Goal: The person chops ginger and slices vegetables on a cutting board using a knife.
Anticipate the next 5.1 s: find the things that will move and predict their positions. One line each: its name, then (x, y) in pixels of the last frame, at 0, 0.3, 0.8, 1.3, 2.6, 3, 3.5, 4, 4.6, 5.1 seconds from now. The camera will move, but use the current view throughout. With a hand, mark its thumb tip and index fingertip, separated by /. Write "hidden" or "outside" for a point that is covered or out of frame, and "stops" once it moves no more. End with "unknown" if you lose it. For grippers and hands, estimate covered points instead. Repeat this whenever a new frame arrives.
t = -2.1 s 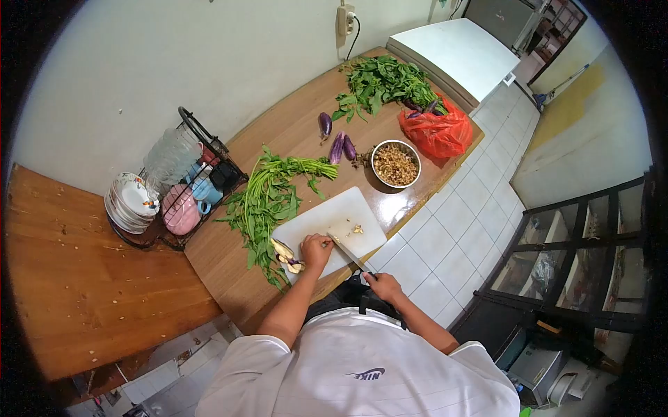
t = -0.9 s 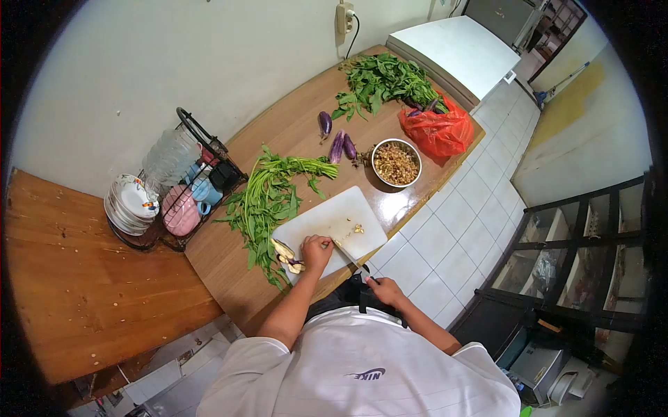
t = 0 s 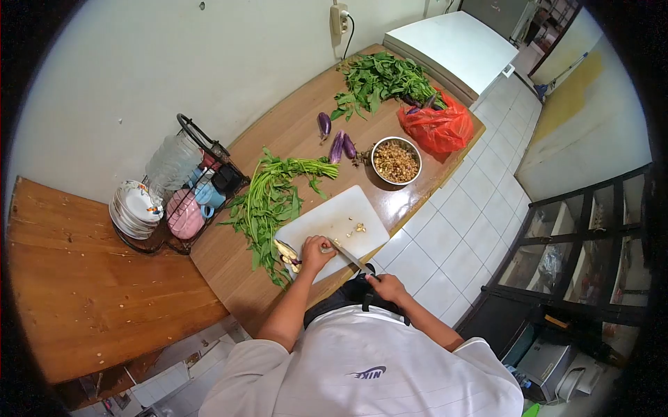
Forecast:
kitchen knife with black handle: (354, 260) (369, 254) (377, 258) (382, 257) (385, 258) (377, 261) (370, 269) (358, 268) (355, 262) (355, 270)
left hand: (336, 253)/(327, 249) (337, 248)/(329, 246) (359, 235)/(344, 225) (337, 230)/(332, 232) (324, 239)/(321, 232) (323, 261)/(320, 255) (338, 247)/(335, 245) stops
right hand: (367, 277)/(376, 286) (378, 273)/(384, 283) (385, 277)/(394, 284) (392, 278)/(399, 286) (396, 279)/(403, 286) (388, 282)/(397, 288) (381, 291)/(389, 297) (367, 288)/(375, 297) (363, 280)/(373, 291) (366, 286)/(372, 300)

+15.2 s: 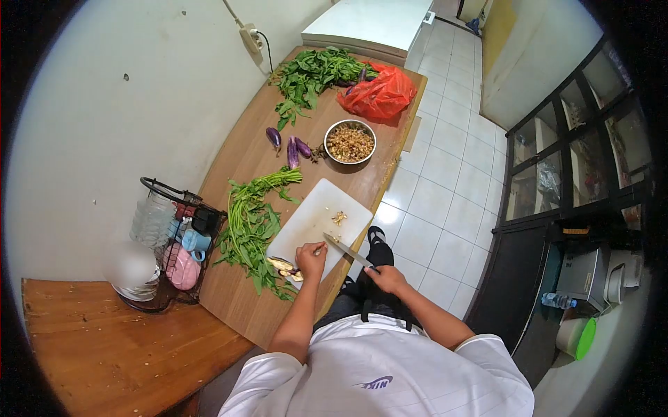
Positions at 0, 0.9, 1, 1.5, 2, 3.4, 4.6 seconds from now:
kitchen knife with black handle: (352, 253) (351, 254) (352, 255) (362, 261) (358, 243) (346, 266) (341, 265)
left hand: (326, 246)/(323, 245) (333, 244)/(316, 243) (339, 243)/(318, 238) (331, 231)/(326, 231) (315, 243)/(311, 245) (321, 256)/(318, 254) (322, 257)/(319, 256)
right hand: (366, 269)/(377, 278) (366, 272)/(378, 274) (368, 274)/(380, 276) (378, 281)/(389, 283) (374, 258)/(386, 264) (362, 280)/(372, 286) (359, 277)/(371, 284)

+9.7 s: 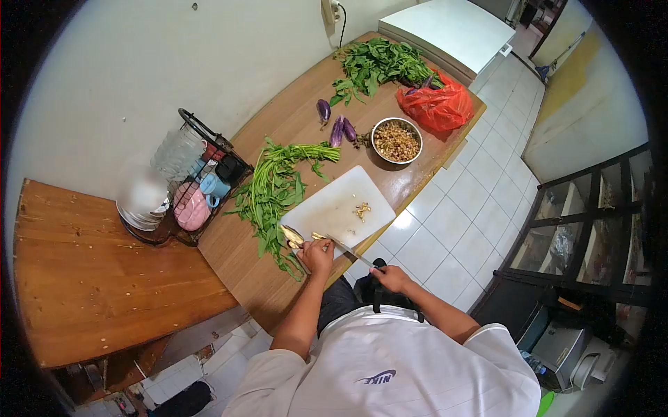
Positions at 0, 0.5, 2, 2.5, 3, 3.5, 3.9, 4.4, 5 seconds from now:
kitchen knife with black handle: (355, 254) (353, 245) (351, 245) (352, 255) (359, 247) (362, 255) (361, 255) (366, 238) (377, 233)
left hand: (332, 243)/(330, 243) (332, 243)/(330, 243) (332, 244)/(330, 243) (331, 244)/(329, 244) (333, 244)/(332, 244) (335, 232)/(332, 227) (331, 226)/(329, 223) (317, 238)/(315, 235) (360, 222)/(336, 208)
right hand: (370, 269)/(380, 278) (366, 260)/(377, 268) (367, 261)/(376, 272) (366, 270)/(377, 277) (372, 265)/(379, 277) (377, 271)/(386, 280) (378, 269)/(387, 275) (382, 254)/(390, 258) (387, 251)/(396, 255)

